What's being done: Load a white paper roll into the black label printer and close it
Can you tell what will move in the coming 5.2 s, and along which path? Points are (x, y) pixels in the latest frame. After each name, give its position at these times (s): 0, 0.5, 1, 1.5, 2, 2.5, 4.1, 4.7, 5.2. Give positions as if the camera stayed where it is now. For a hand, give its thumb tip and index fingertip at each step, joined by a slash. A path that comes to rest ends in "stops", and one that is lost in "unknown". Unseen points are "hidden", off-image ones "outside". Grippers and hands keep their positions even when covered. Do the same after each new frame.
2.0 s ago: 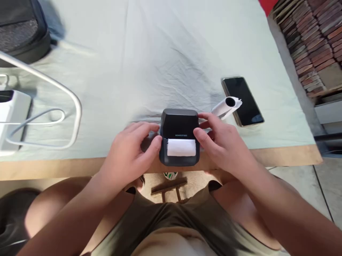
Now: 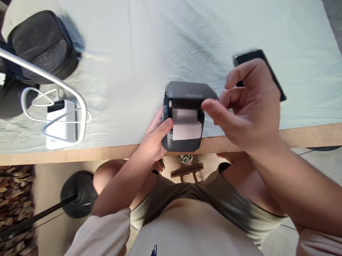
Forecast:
black label printer: (183, 121) (183, 118) (182, 116) (179, 114) (179, 114) (184, 115) (180, 122) (184, 113) (186, 110)
white paper roll with narrow core: (186, 123) (188, 124) (242, 101) (235, 121) (219, 118) stops
white paper roll with wide black core: (237, 88) (237, 88) (237, 88) (237, 88) (238, 86) (202, 115) (181, 143) (185, 122) (187, 123)
right hand: (199, 99)/(222, 93) (197, 121)/(191, 112) (239, 117)/(231, 88) (219, 126)/(220, 115) (229, 95)/(240, 75) (200, 121)/(191, 109) (175, 126)/(165, 98) unknown

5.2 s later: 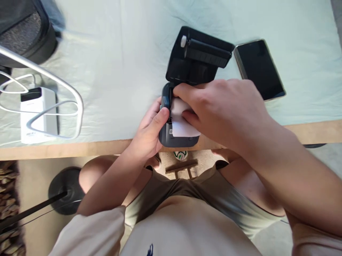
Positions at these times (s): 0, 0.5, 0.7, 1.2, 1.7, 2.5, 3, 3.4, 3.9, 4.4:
black label printer: (182, 103) (177, 102) (179, 102) (181, 103) (183, 106) (187, 110) (185, 107) (189, 107) (187, 118) (187, 118)
white paper roll with narrow core: (217, 112) (217, 112) (217, 112) (217, 112) (218, 112) (192, 101) (184, 120) (190, 124) (184, 142) (185, 140)
white paper roll with wide black core: (182, 117) (229, 80) (249, 64) (233, 82) (238, 80) stops
left hand: (168, 100)/(173, 100) (158, 92)/(173, 100) (161, 92)/(174, 101) (164, 94)/(174, 98) (174, 100)/(178, 98) (181, 106)/(181, 97) (181, 115)/(180, 97) (191, 139)/(169, 87) (184, 122)/(174, 93) unknown

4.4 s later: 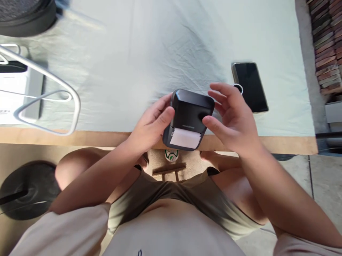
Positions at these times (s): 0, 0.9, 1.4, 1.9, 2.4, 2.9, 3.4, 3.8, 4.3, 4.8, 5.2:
black label printer: (188, 117) (187, 116) (185, 116) (186, 101) (188, 98) (188, 105) (187, 105) (187, 106) (186, 107) (184, 109) (184, 104)
white paper roll with narrow core: (185, 137) (187, 134) (183, 135) (189, 117) (199, 117) (240, 116) (220, 120) stops
white paper roll with wide black core: (238, 89) (238, 89) (238, 89) (238, 89) (238, 89) (238, 89) (229, 93) (252, 79) hidden (181, 103) (164, 122)
right hand: (199, 121)/(203, 89) (192, 125)/(193, 98) (191, 127)/(191, 95) (208, 98)/(215, 104) (208, 118)/(204, 102) (223, 125)/(224, 114) (229, 97)/(235, 84) (251, 85)/(249, 72) (234, 106)/(292, 33) (201, 109)/(187, 103) (183, 133)/(185, 131)

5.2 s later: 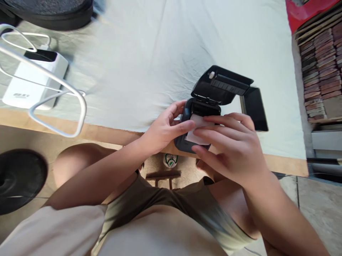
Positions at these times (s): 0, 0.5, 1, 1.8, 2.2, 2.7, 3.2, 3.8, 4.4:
black label printer: (200, 114) (203, 119) (198, 125) (200, 125) (200, 125) (200, 125) (198, 116) (198, 115) (204, 106)
white paper roll with wide black core: (200, 128) (202, 134) (198, 144) (200, 145) (200, 144) (200, 144) (196, 140) (196, 137) (202, 123)
left hand: (199, 123)/(193, 104) (197, 142)/(196, 103) (200, 130)/(196, 104) (186, 119)/(194, 102) (189, 116)/(193, 102) (188, 118)/(191, 103) (186, 98)/(197, 100) (183, 95)/(196, 103) (201, 113)/(197, 114)
right hand: (199, 139)/(201, 138) (234, 112)/(241, 83) (199, 128)/(199, 107) (210, 134)/(203, 108) (212, 136)/(204, 110) (212, 136)/(203, 111) (210, 132)/(204, 108) (207, 128)/(209, 99) (208, 115)/(208, 108)

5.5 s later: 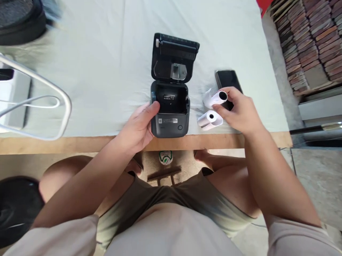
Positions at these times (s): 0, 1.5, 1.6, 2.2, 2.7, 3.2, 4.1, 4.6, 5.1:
black label printer: (171, 100) (172, 103) (171, 103) (170, 103) (171, 112) (171, 112) (173, 104) (175, 103) (171, 102)
white paper roll with narrow core: (209, 119) (180, 105) (180, 104) (170, 117) (168, 135) (169, 131) (173, 115) (180, 117) (214, 118)
left hand: (161, 98)/(166, 106) (168, 105)/(172, 106) (170, 105)/(172, 107) (175, 123)/(167, 105) (171, 115)/(170, 105) (154, 94)/(165, 102) (162, 100)/(169, 109) (168, 106)/(170, 109) (155, 98)/(164, 106)
right hand: (218, 106)/(219, 94) (185, 111)/(168, 97) (184, 108)/(169, 95) (188, 106)/(189, 103) (170, 118)/(174, 90) (173, 124)/(173, 89) (183, 106)/(177, 100) (186, 119)/(179, 95) (202, 126)/(205, 113)

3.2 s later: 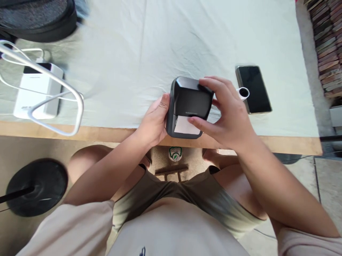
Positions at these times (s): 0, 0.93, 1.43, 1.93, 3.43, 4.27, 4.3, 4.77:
black label printer: (189, 107) (192, 99) (194, 98) (190, 97) (192, 97) (192, 102) (192, 102) (196, 112)
white paper roll with narrow core: (186, 126) (193, 110) (201, 112) (235, 115) (225, 117) stops
white paper roll with wide black core: (243, 93) (243, 93) (243, 93) (243, 93) (266, 73) (193, 113) (194, 113) (192, 138)
left hand: (174, 88)/(183, 97) (182, 95)/(187, 104) (187, 100)/(188, 104) (173, 92)/(182, 100) (180, 95)/(186, 101) (195, 116)/(185, 104) (196, 118)/(185, 104) (193, 125)/(189, 101)
right hand: (190, 119)/(194, 83) (203, 101)/(196, 95) (205, 115)/(200, 90) (220, 123)/(224, 110) (246, 92)/(270, 58) (194, 129)/(198, 124) (201, 123)/(206, 123) (196, 127)/(194, 94)

